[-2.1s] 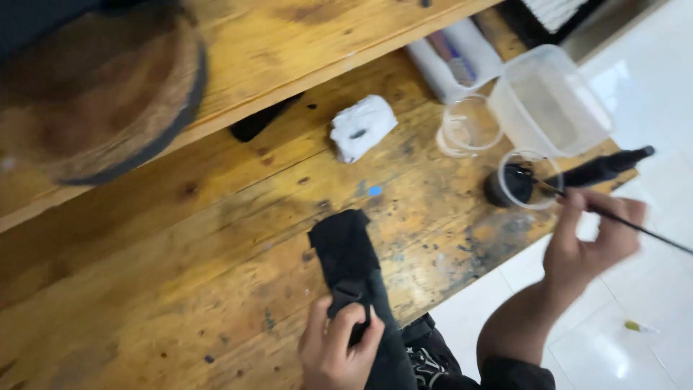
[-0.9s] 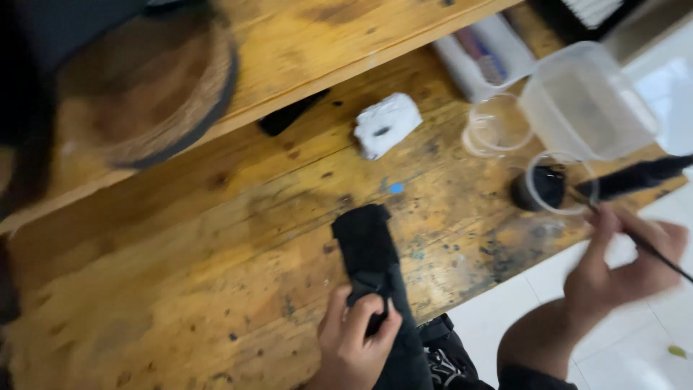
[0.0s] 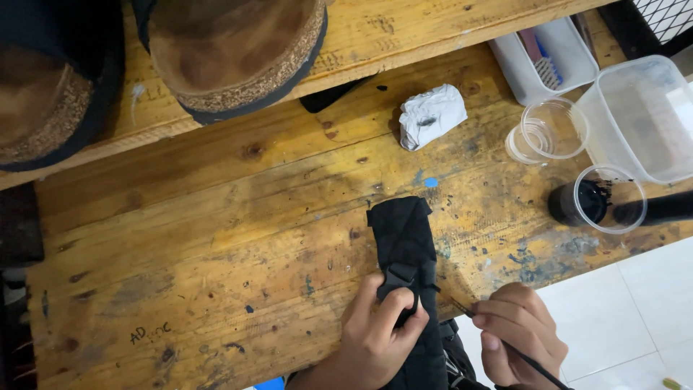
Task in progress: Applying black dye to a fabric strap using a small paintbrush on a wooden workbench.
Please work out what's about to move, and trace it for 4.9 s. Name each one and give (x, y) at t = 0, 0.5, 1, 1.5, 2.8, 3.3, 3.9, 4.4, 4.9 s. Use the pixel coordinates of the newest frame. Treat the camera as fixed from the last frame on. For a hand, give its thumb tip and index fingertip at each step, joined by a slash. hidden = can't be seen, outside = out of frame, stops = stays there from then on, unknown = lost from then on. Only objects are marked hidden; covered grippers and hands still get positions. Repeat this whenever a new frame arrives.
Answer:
small black-handled paintbrush: (513, 348) (496, 355) (497, 361) (484, 363) (462, 348) (474, 351) (505, 352) outside (652, 204)
right hand: (487, 332)/(474, 320) (475, 338)/(463, 328) (472, 342)/(464, 328) (468, 346)/(462, 330) (445, 344)/(447, 329) (457, 337)/(455, 333) (494, 335)/(488, 334) (671, 200)/(667, 210) (632, 185)/(637, 190)

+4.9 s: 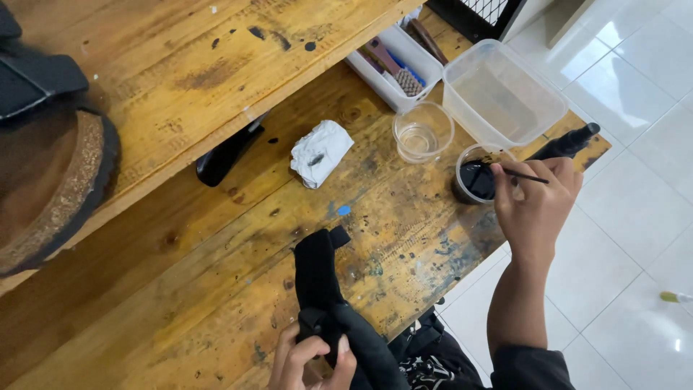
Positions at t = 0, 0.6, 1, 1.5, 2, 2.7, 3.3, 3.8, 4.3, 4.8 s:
black padded fabric strap with buckle: (330, 315) (330, 315) (333, 324) (322, 339) stops
small black-handled paintbrush: (514, 173) (562, 204) (448, 374) outside outside outside outside stops
left hand: (345, 339)/(333, 348) (340, 342)/(329, 353) (333, 345)/(321, 360) (327, 360)/(315, 373) stops
right hand: (494, 162)/(499, 165) (521, 176)/(525, 187) (443, 373)/(454, 375) outside/(389, 382) outside/(387, 383) outside/(384, 383) outside/(391, 380) outside/(390, 381) (386, 387)/(392, 381) (396, 384)/(398, 380)

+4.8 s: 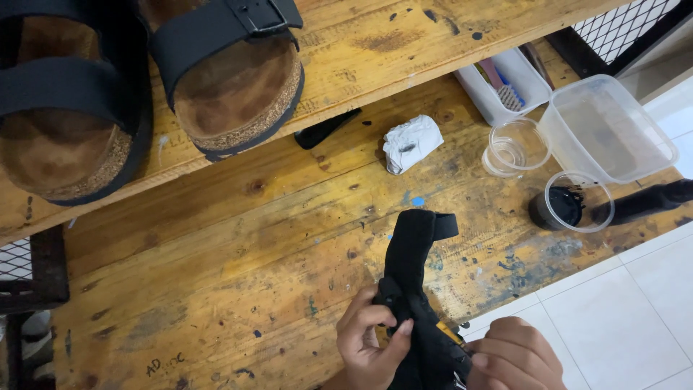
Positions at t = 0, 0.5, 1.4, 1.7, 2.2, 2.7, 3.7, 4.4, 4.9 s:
black padded fabric strap with buckle: (406, 296) (407, 290) (409, 283) (415, 283) (414, 287) (412, 290) stops
small black-handled paintbrush: (479, 366) (674, 325) (605, 202) (661, 262) (483, 352) (474, 347) (478, 345) (476, 346) (472, 349)
left hand: (408, 317)/(393, 327) (414, 316)/(399, 320) (421, 308)/(409, 310) (427, 307)/(411, 310) (427, 311)/(409, 317) (426, 312)/(409, 321) stops
right hand: (476, 352)/(475, 351) (634, 270)/(609, 276) (591, 190)/(583, 199) (629, 222)/(614, 230) (479, 356)/(469, 333) (466, 354)/(462, 329) (476, 345)/(466, 328) (467, 345)/(460, 329) (460, 350)/(457, 332)

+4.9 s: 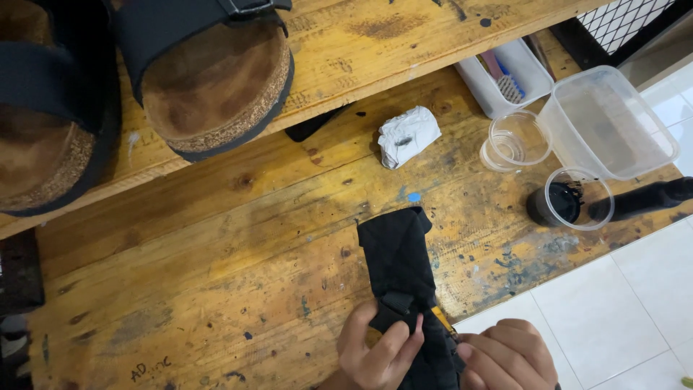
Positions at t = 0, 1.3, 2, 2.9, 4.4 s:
black padded fabric strap with buckle: (407, 297) (404, 282) (408, 287) stops
small black-handled paintbrush: (474, 362) (613, 204) (645, 320) (474, 354) (472, 352)
left hand: (425, 323)/(407, 332) (418, 306)/(409, 310) (421, 311)/(409, 312) (422, 317)/(411, 321) (420, 318)/(410, 321)
right hand: (462, 364)/(458, 342) (595, 188)/(593, 186) (607, 264)/(589, 272) (465, 348)/(455, 326) (466, 346)/(457, 328)

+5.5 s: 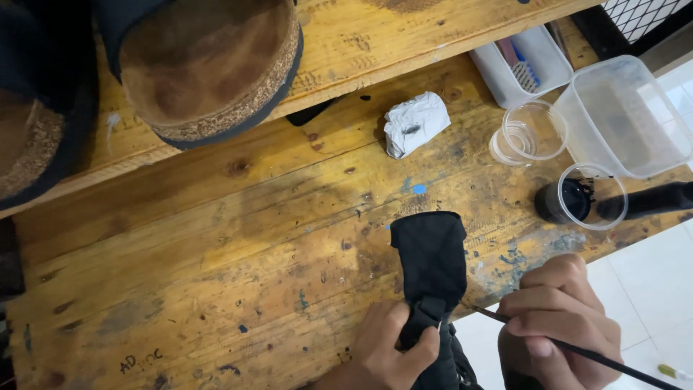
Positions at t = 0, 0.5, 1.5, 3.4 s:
black padded fabric strap with buckle: (435, 302) (437, 303) (426, 294) (413, 289)
small black-handled paintbrush: (570, 347) (544, 337) (541, 357) outside
left hand: (436, 334)/(426, 325) (454, 358)/(441, 335) (434, 323)/(423, 329) (427, 313)/(415, 322)
right hand: (532, 337)/(511, 326) (506, 321)/(490, 318) (550, 366)/(528, 351) (661, 241)/(640, 246)

